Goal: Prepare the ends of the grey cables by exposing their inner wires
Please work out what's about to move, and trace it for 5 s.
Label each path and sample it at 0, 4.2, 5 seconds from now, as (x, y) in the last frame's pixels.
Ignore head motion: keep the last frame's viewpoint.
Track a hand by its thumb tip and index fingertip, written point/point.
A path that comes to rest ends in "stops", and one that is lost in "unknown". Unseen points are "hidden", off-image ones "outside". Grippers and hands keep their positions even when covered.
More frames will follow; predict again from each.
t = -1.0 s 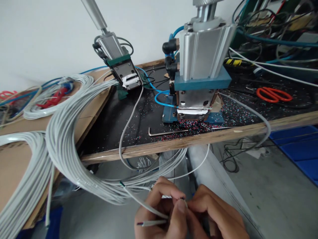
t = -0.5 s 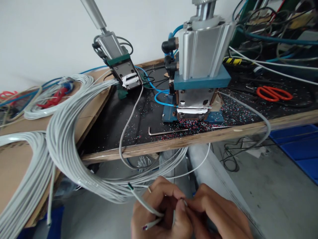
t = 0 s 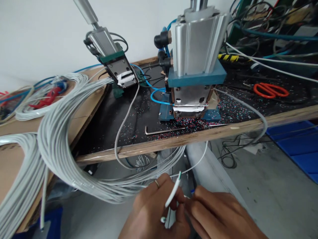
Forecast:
bunch of grey cable ends: (171, 197) (166, 203) (167, 201)
left hand: (169, 204)/(181, 208) (192, 193)/(190, 203) unknown
right hand: (198, 213)/(190, 220) (194, 201)/(191, 201) (193, 204)/(196, 205)

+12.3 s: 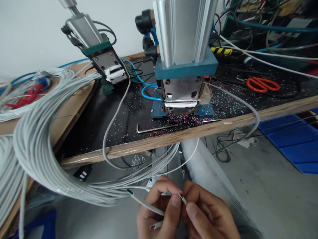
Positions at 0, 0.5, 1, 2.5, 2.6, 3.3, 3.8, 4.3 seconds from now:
bunch of grey cable ends: hidden (153, 207) (151, 202) (160, 206) (160, 205) (154, 209) (152, 207) (153, 216)

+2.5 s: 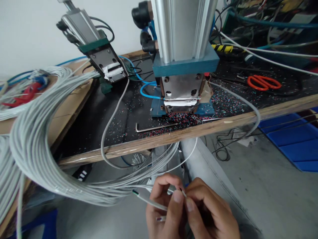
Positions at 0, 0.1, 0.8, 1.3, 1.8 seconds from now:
bunch of grey cable ends: (159, 206) (159, 206) (153, 210) (151, 207) (152, 217)
right hand: (186, 196)/(183, 214) (186, 197)/(184, 215) (181, 198)/(183, 214) (182, 203)/(186, 216) (182, 200)/(183, 215)

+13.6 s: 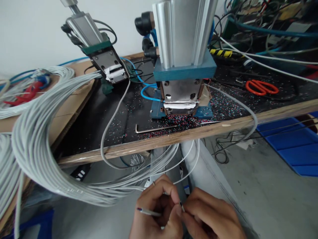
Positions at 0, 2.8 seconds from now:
bunch of grey cable ends: (157, 214) (152, 221)
right hand: (183, 209)/(181, 224) (175, 208)/(173, 225)

